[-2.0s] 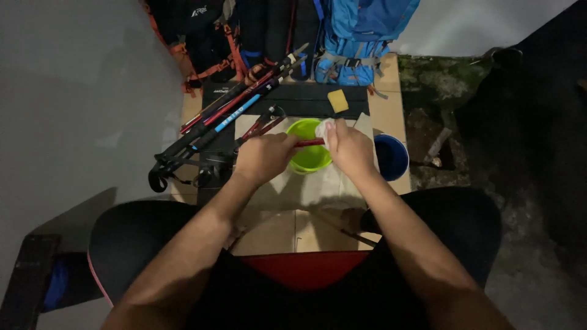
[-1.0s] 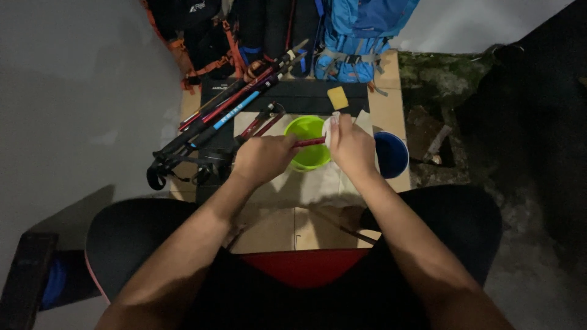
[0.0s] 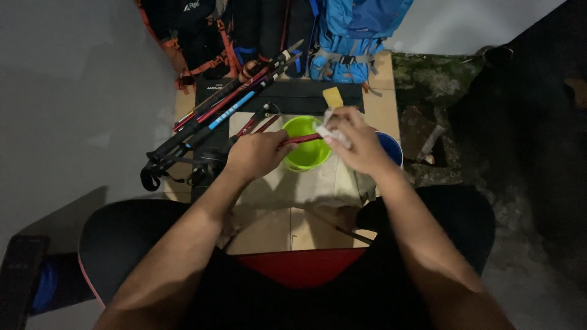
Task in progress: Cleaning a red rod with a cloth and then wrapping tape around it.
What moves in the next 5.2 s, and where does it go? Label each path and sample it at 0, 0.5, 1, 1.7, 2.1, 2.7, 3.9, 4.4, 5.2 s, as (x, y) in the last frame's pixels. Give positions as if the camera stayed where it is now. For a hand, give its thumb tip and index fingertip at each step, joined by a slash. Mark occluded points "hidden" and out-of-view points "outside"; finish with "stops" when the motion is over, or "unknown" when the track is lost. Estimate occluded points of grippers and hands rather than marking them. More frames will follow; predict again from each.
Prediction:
red folding trekking pole: (301, 139) (308, 144) (303, 136) (311, 142) (297, 128) (298, 135) (292, 130) (293, 131) (290, 141)
white patterned cloth: (331, 132) (346, 150) (360, 123) (354, 147) (367, 121) (353, 149) (345, 138) (340, 147) (334, 156)
left hand: (290, 146)/(283, 145) (297, 150)/(290, 145) (290, 142)/(284, 142) (299, 149)/(299, 142) (284, 138)/(282, 134) (282, 140)/(282, 136) (281, 132)/(278, 136) (286, 134)/(277, 133) (278, 140)/(270, 148)
right hand: (325, 141)/(325, 129) (341, 119)/(336, 126) (373, 107)/(368, 110) (351, 117)/(347, 124) (378, 103)/(368, 97) (353, 129)/(346, 137) (359, 125)/(350, 113) (346, 129)/(341, 128) (340, 140)/(333, 139)

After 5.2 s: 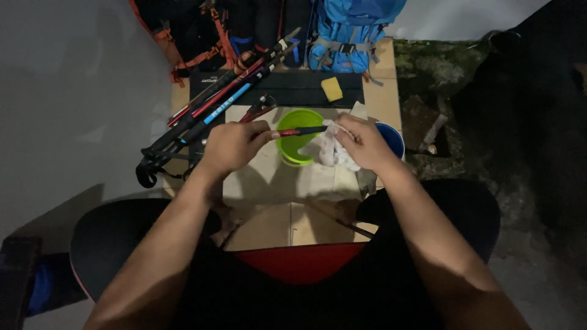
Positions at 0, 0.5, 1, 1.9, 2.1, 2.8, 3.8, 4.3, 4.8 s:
red folding trekking pole: (286, 133) (291, 129) (289, 125) (291, 126) (292, 129) (288, 122) (294, 133) (299, 150) (302, 157)
white patterned cloth: (332, 148) (339, 142) (344, 116) (327, 132) (330, 141) (324, 176) stops
left hand: (274, 133)/(266, 140) (281, 130)/(272, 137) (280, 127)/(274, 131) (284, 130)/(277, 127) (282, 133)/(275, 131) (277, 132)/(280, 122) (291, 138)/(291, 129) (280, 130)/(276, 129) (260, 150)/(265, 151)
right hand: (338, 131)/(331, 130) (347, 124)/(342, 126) (370, 105)/(368, 109) (340, 122)/(342, 109) (336, 126)/(333, 114) (342, 141)/(340, 135) (332, 134)/(333, 120) (346, 131)/(344, 126) (339, 123)/(341, 123)

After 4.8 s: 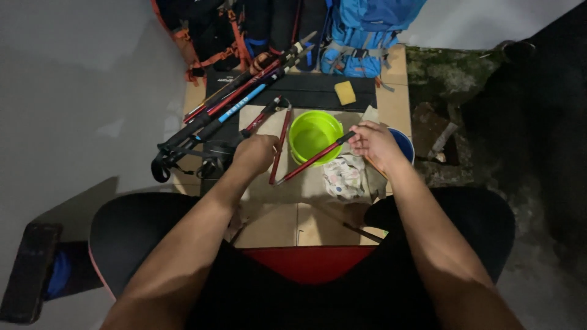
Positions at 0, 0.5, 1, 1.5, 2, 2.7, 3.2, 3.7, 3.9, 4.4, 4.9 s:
red folding trekking pole: (314, 159) (307, 149) (296, 148) (291, 131) (301, 135) (309, 135) (299, 148) (302, 141) (301, 141) (301, 147) (305, 146)
plain beige cloth: (372, 171) (372, 171) (372, 171) (372, 171) (370, 131) (378, 119) (311, 137) (323, 141) (319, 140) (332, 132) (326, 118)
orange toothbrush: (372, 164) (372, 164) (372, 161) (354, 122) hidden hidden hidden hidden hidden hidden hidden
left hand: (273, 151)/(278, 153) (284, 145)/(282, 141) (301, 165)/(290, 152) (280, 151)/(279, 139) (283, 148)/(294, 136) (301, 149)/(298, 127) (314, 151)/(304, 140) (307, 136)/(292, 146) (308, 133)/(300, 133) (312, 157)/(307, 145) (315, 149)/(302, 143)
right hand: (352, 127)/(354, 128) (353, 119)/(350, 119) (358, 141)/(356, 141) (361, 146)/(360, 133) (359, 151)/(366, 143) (387, 108)/(388, 106) (318, 142)/(314, 140) (322, 136)/(316, 136) (324, 135)/(318, 134) (349, 125)/(346, 118) (318, 147)/(318, 132)

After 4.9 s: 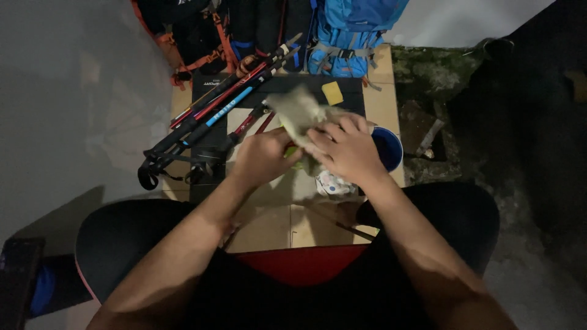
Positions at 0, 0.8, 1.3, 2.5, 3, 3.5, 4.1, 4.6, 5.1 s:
red folding trekking pole: (293, 147) (299, 141) (302, 141) (313, 144) (299, 165) (300, 145) (299, 152) (312, 149) (295, 160)
plain beige cloth: (303, 119) (360, 115) (328, 125) (348, 132) (323, 160) (360, 143) (315, 128) (345, 134) (320, 128)
left hand: (304, 150)/(290, 145) (295, 147)/(294, 135) (300, 147)/(284, 145) (300, 152)/(296, 146) (293, 167)/(285, 163) (275, 148)/(274, 147) (307, 155)/(297, 156) (315, 154)/(296, 156) (297, 156)/(289, 157)
right hand: (306, 147)/(305, 133) (378, 99)/(391, 80) (335, 113)/(342, 129) (349, 130)/(346, 130) (332, 168)/(331, 157) (377, 120)/(370, 126) (309, 141)/(316, 138) (352, 113)/(357, 127) (306, 157)/(306, 137)

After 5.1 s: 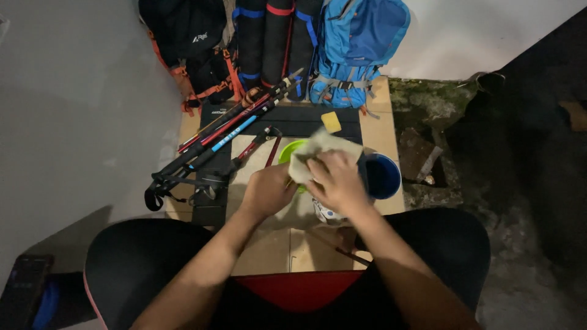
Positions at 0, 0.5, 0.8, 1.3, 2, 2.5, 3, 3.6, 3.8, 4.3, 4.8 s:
red folding trekking pole: (295, 182) (309, 172) (301, 156) (304, 161) (296, 166) (299, 170) (302, 169) (303, 172) (303, 172) (300, 167) (293, 167)
plain beige cloth: (318, 154) (345, 158) (365, 147) (356, 163) (343, 172) (311, 162) (347, 171) (322, 169) (338, 173) (339, 151) (314, 170)
left hand: (297, 179)/(290, 179) (310, 179)/(297, 178) (289, 167)/(277, 168) (291, 169)/(283, 169) (297, 171)/(304, 161) (298, 173)/(296, 169) (298, 171)/(298, 165) (300, 177)/(301, 171) (302, 174)/(308, 168) (296, 169)/(299, 163) (291, 171)/(289, 172)
right hand: (305, 179)/(305, 161) (349, 142)/(359, 154) (367, 137)/(371, 145) (354, 139)/(354, 141) (334, 149)/(335, 143) (320, 167)/(318, 163) (356, 139)/(352, 138) (328, 156)/(331, 154) (346, 149)/(348, 144) (339, 167)/(340, 146) (319, 176)/(322, 163)

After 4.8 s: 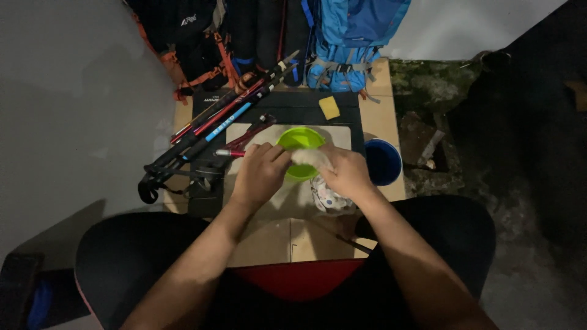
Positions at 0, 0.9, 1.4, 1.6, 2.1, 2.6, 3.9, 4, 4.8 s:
red folding trekking pole: (289, 157) (291, 158) (299, 157) (294, 150) (294, 149) (303, 159) (296, 155) (298, 162) (298, 147)
plain beige cloth: (312, 159) (311, 156) (333, 134) (365, 132) (316, 134) (327, 151) (318, 146) (316, 153) (377, 155)
left hand: (288, 160)/(285, 162) (289, 157)/(286, 153) (292, 157)/(291, 155) (283, 155)/(284, 153) (286, 157)/(287, 148) (294, 166)/(295, 159) (295, 160)/(295, 152) (296, 166)/(294, 161) (284, 153)/(293, 145)
right hand: (317, 166)/(320, 151) (320, 166)/(316, 147) (334, 139)/(338, 136) (378, 111)/(389, 107) (321, 149)/(310, 130) (331, 142)/(332, 145) (314, 158)/(327, 141) (305, 162)/(306, 146) (391, 117)/(387, 130)

